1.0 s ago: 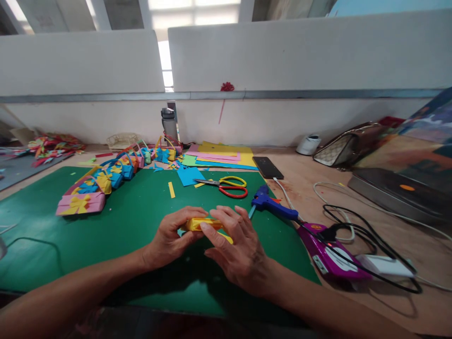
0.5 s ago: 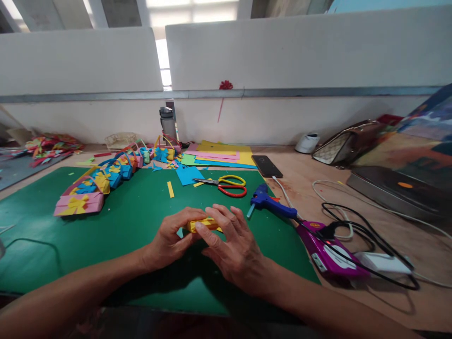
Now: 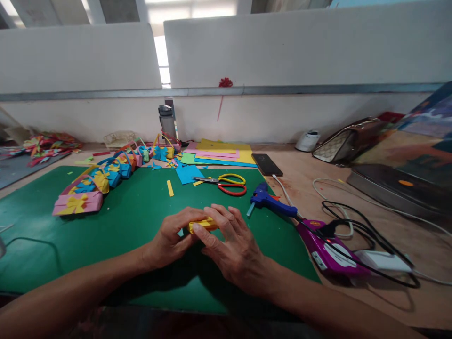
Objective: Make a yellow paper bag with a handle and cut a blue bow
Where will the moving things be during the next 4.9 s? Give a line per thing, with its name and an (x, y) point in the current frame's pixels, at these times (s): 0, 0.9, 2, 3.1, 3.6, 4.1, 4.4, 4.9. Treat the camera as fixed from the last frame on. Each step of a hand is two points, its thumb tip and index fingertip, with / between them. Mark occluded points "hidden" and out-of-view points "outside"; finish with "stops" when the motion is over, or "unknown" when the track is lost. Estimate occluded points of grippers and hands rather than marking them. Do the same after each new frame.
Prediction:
yellow paper bag with handle: (203, 226) (203, 226) (203, 223) (205, 227) (205, 228) (202, 227) (206, 244) (209, 250)
left hand: (202, 233)/(211, 217) (203, 233)/(211, 218) (203, 233)/(210, 215) (205, 243)/(216, 218) (203, 242)/(215, 217) (198, 238)/(210, 213) (196, 233)/(210, 207) (207, 238)/(211, 227)
right hand: (206, 241)/(194, 226) (208, 239)/(196, 224) (211, 233)/(206, 225) (215, 228)/(206, 229) (220, 228)/(207, 229) (220, 224)/(211, 228) (221, 229)/(214, 237) (220, 230)/(212, 240)

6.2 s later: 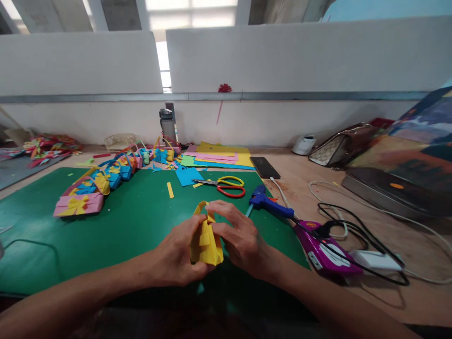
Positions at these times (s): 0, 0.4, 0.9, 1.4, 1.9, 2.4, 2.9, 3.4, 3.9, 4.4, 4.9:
yellow paper bag with handle: (207, 242) (202, 229) (201, 230) (202, 232) (201, 231) (202, 234) (203, 236) (203, 234) (202, 225) (201, 233) (198, 232)
left hand: (209, 261)/(212, 222) (200, 241)/(202, 212) (203, 237)/(208, 217) (204, 237)/(211, 222) (199, 237)/(206, 217) (202, 239)/(210, 221) (207, 242)/(213, 224) (204, 238)/(209, 221) (201, 231)/(201, 218) (208, 248)/(212, 208) (206, 240)/(209, 209)
right hand: (219, 231)/(205, 232) (220, 229)/(213, 221) (210, 240)/(205, 213) (211, 236)/(204, 212) (206, 245)/(202, 212) (203, 247)/(200, 217) (204, 239)/(201, 214) (205, 229)/(202, 213) (209, 235)/(202, 216) (216, 230)/(203, 226) (215, 231)/(205, 218)

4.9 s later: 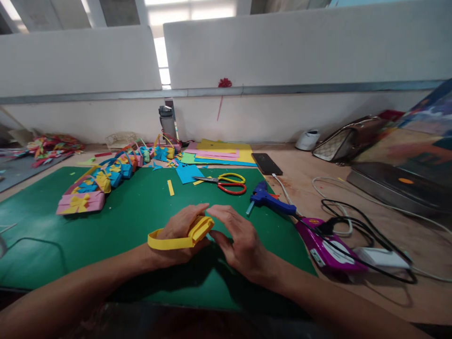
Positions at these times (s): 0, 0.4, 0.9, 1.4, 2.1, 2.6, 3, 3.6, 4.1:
yellow paper bag with handle: (198, 230) (196, 229) (199, 228) (199, 226) (207, 214) (201, 224) (204, 229) (204, 217) (207, 195)
left hand: (206, 238)/(208, 206) (203, 230)/(205, 208) (205, 224)/(207, 202) (201, 220)/(210, 200) (205, 237)/(212, 211) (190, 217)/(196, 193) (199, 240)/(211, 212) (201, 223)/(205, 201) (185, 196)/(183, 197)
right hand: (214, 228)/(204, 215) (210, 236)/(201, 232) (205, 236)/(203, 231) (213, 218)/(209, 216) (229, 210)/(224, 217) (221, 220)/(216, 219) (220, 222)/(213, 227) (214, 217)/(219, 229) (225, 200)/(231, 215)

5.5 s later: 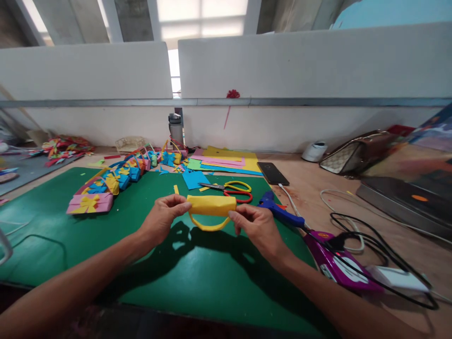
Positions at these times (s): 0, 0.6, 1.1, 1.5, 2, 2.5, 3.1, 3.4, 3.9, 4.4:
yellow paper bag with handle: (211, 206) (209, 208) (211, 209) (219, 203) (213, 209) (208, 220) (187, 208) (191, 212) (201, 218) (205, 214)
left hand: (194, 203)/(187, 205) (191, 201)/(185, 205) (192, 203)/(188, 206) (186, 197)/(180, 201) (200, 226)/(197, 187) (206, 244)/(208, 195) (182, 186)/(188, 191) (188, 192)/(192, 200) (195, 201)/(193, 199) (204, 209)/(202, 203)
right hand: (229, 211)/(231, 222) (227, 217)/(230, 224) (231, 210)/(232, 221) (236, 207)/(240, 221) (234, 202)/(240, 216) (224, 211)/(235, 226) (217, 221)/(220, 230) (209, 239)/(209, 221) (204, 238)/(208, 214) (213, 229)/(207, 212)

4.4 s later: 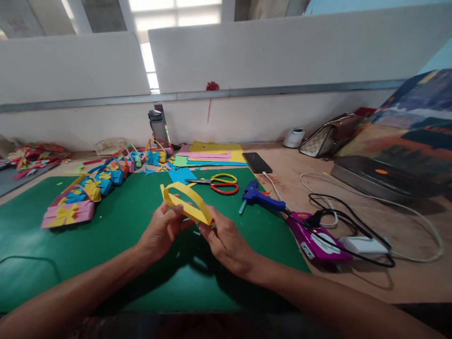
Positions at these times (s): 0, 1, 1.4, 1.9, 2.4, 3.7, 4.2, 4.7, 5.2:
left hand: (187, 204)/(186, 199) (187, 206)/(189, 202) (187, 206)/(187, 202) (186, 204)/(187, 203) (182, 202)/(185, 200) (188, 206)/(189, 204) (188, 207)/(189, 204) (180, 201)/(188, 204) (183, 203)/(192, 207)
right hand: (198, 223)/(192, 207) (197, 229)/(197, 204) (199, 226)/(196, 205) (201, 225)/(195, 205) (205, 226)/(196, 204) (199, 223)/(196, 205) (200, 222)/(196, 207) (195, 228)/(197, 205) (202, 219)/(202, 207)

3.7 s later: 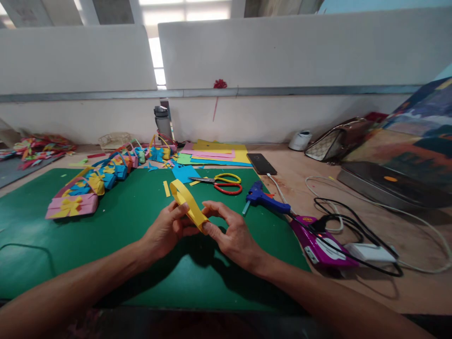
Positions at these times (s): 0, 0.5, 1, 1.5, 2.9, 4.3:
yellow paper bag with handle: (191, 209) (191, 210) (193, 208) (201, 210) (211, 218) (208, 211)
left hand: (193, 205)/(193, 202) (193, 205)/(194, 203) (184, 199)/(193, 202) (188, 201)/(196, 205) (192, 206)/(195, 210) (197, 225)/(197, 192)
right hand: (203, 221)/(201, 204) (204, 221)/(201, 206) (199, 227)/(202, 203) (207, 218)/(207, 206) (216, 193)/(208, 207) (219, 196)/(215, 201)

